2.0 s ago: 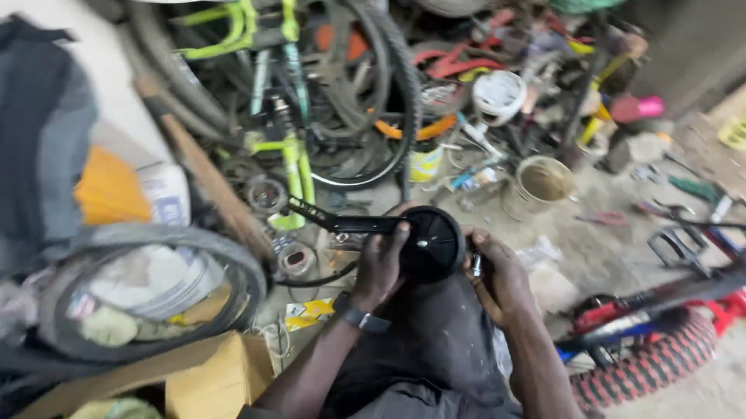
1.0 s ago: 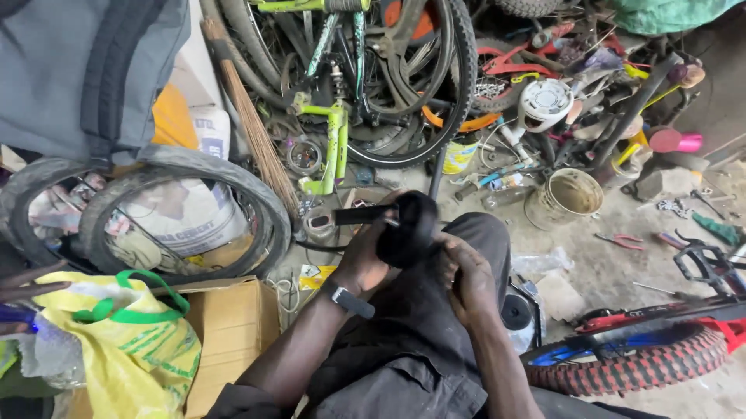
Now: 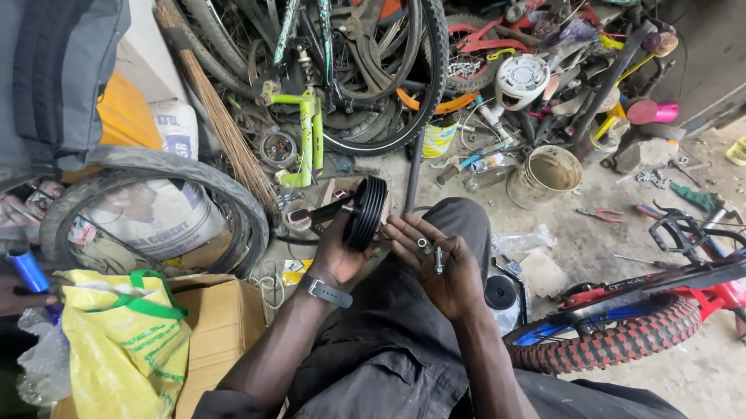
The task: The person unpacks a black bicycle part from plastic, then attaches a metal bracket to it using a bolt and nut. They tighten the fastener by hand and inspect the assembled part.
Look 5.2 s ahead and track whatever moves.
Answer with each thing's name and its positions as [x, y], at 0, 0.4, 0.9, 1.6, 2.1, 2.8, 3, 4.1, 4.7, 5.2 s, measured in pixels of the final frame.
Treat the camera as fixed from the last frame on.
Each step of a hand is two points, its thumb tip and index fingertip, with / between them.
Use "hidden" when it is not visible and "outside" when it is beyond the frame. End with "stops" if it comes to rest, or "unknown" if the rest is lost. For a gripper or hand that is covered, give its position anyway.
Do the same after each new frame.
black plastic training wheel: [366, 213] [365, 213] [366, 217] [371, 220] [368, 222] [385, 224] [391, 228] [364, 240] [355, 233] [377, 230]
black slotted metal bracket: [329, 211] [327, 211] [327, 210] [325, 214] [333, 215] [303, 216] [298, 226] hidden hidden [328, 228]
left hand: [348, 202]/[365, 212] [347, 196]/[364, 210] [350, 204]/[361, 207] [352, 204]/[362, 201] [354, 207]/[365, 202] [367, 206]/[371, 184] [371, 211]/[376, 187] [373, 221]/[365, 241] [364, 245]/[391, 220] [377, 239]/[375, 228]
right hand: [441, 243]/[407, 212] [439, 240]/[405, 214] [463, 219]/[407, 214] [463, 218]/[408, 217] [453, 223]/[413, 219] [431, 245]/[417, 227] [411, 251]/[398, 230] [391, 278]/[388, 280] [376, 283]/[365, 238] [392, 263]/[390, 232]

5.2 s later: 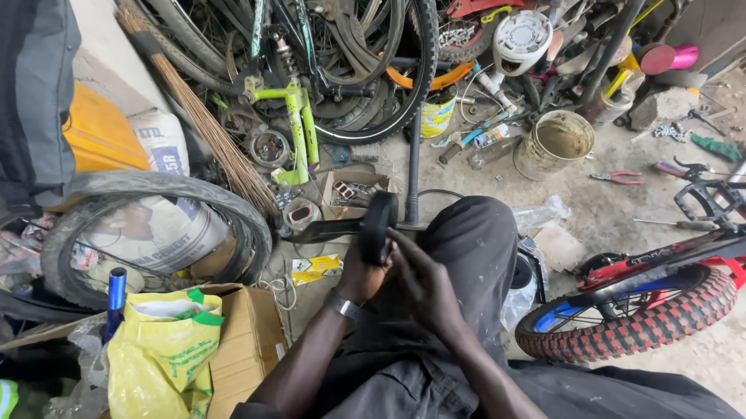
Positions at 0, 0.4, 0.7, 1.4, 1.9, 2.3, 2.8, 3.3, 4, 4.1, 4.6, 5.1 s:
black plastic training wheel: [378, 228] [419, 216] [528, 213] [646, 250] [636, 252] [634, 251] [626, 253] [530, 240] [506, 252] stops
black slotted metal bracket: [326, 229] [323, 235] [426, 215] [544, 171] [561, 180] [563, 187] [550, 193] [479, 184] [461, 189] [461, 186] stops
left hand: [380, 236]/[376, 225] [386, 195]/[401, 201] [500, 189]/[515, 178] [617, 224]/[625, 197] [638, 234]/[646, 222] [634, 238]/[642, 232] [605, 236]/[611, 221] [526, 236]/[542, 214] [499, 246]/[509, 241] stops
right hand: [396, 265]/[391, 232] [463, 223]/[448, 234] [551, 232]/[547, 246] [674, 277]/[654, 291] [644, 275]/[630, 284] [636, 272]/[623, 276] [630, 269]/[619, 272] [542, 262]/[535, 272] [514, 275]/[516, 283] [515, 277]/[520, 283] [591, 281]/[569, 250] [568, 282]/[559, 252]

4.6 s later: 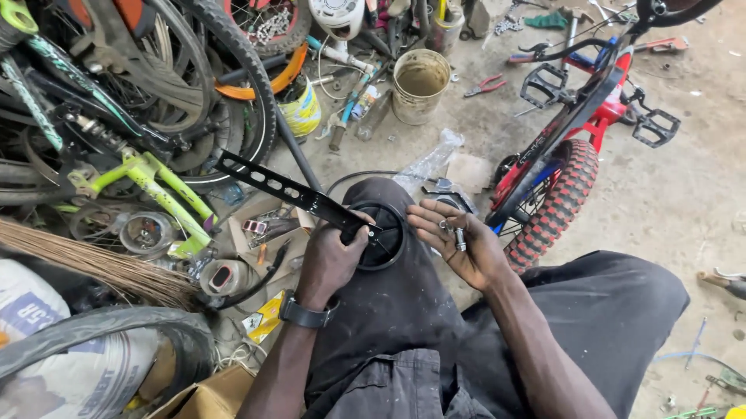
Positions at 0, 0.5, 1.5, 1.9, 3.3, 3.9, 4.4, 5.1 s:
black plastic training wheel: [375, 235] [372, 234] [370, 234] [370, 237] [366, 242] [372, 238] [371, 240] [366, 247]
black slotted metal bracket: [298, 194] [299, 191] [307, 186] [306, 188] [299, 198] [303, 205] [300, 210] [292, 221]
silver bolt with loose hardware: [460, 239] [452, 246] [429, 248] hidden hidden hidden hidden hidden
left hand: [366, 233]/[375, 222] [362, 231]/[370, 221] [361, 232]/[364, 221] [361, 234]/[363, 224] [363, 236]/[358, 227] [366, 238]/[367, 230] [361, 238]/[368, 230] [353, 243]/[360, 220]
right hand: [452, 220]/[426, 200] [437, 230]/[419, 207] [417, 239]/[396, 208] [406, 237]/[384, 206] [373, 234]/[368, 204] [367, 242]/[363, 204] [387, 238]/[381, 233] [370, 253]/[369, 249]

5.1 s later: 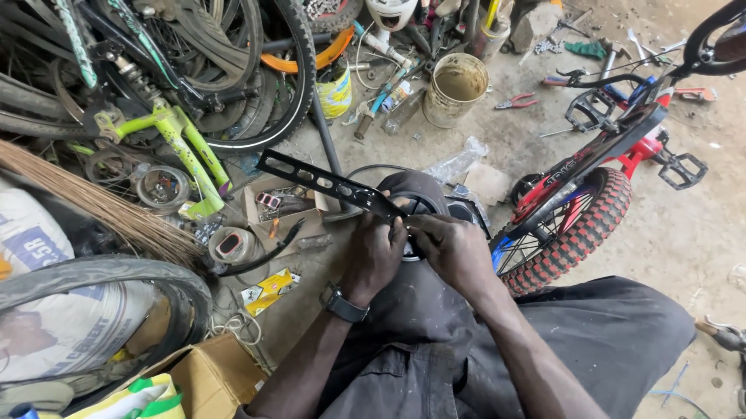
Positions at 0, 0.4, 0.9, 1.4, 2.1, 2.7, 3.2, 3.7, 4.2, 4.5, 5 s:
small silver nut: hidden hidden hidden [470, 227] [441, 225] [416, 223] stops
right hand: [416, 234]/[416, 230] [421, 234]/[414, 223] [424, 227]/[418, 221] [480, 208]/[452, 192] [474, 210]/[461, 214] [422, 233]/[422, 216] [417, 231]/[417, 223] stops

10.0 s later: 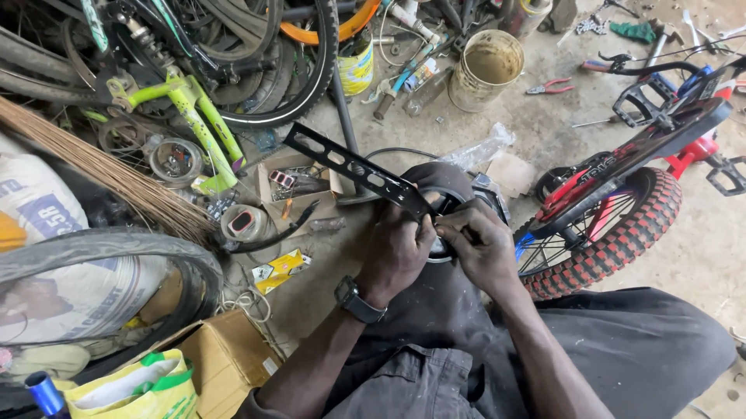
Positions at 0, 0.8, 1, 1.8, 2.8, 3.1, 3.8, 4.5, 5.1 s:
black plastic training wheel: [438, 222] [437, 222] [436, 222] [435, 222] [434, 218] [433, 216] [433, 214] [416, 213] [439, 224]
black slotted metal bracket: [373, 178] [372, 172] [374, 170] [370, 173] [366, 170] [364, 166] [364, 166] [348, 179] [394, 192]
silver bolt with loose hardware: hidden hidden hidden hidden hidden hidden hidden [470, 220] [492, 214]
small silver nut: [438, 220] [436, 226] [435, 222] [433, 222] [431, 218] [430, 215] [431, 215] [406, 208] hidden
left hand: [433, 219]/[438, 204] [428, 218]/[423, 218] [428, 216]/[429, 209] [430, 212]/[423, 215] [424, 215]/[425, 206] [421, 217]/[425, 208] [422, 214]/[427, 201] [395, 207]/[412, 194] [418, 202]/[424, 209]
right hand: [434, 227]/[440, 221] [431, 226]/[442, 222] [430, 225]/[439, 219] [429, 226]/[437, 223] [427, 227]/[435, 222] [428, 226]/[434, 220] [432, 221]/[441, 218] [450, 227]/[449, 209] [453, 228]/[482, 176]

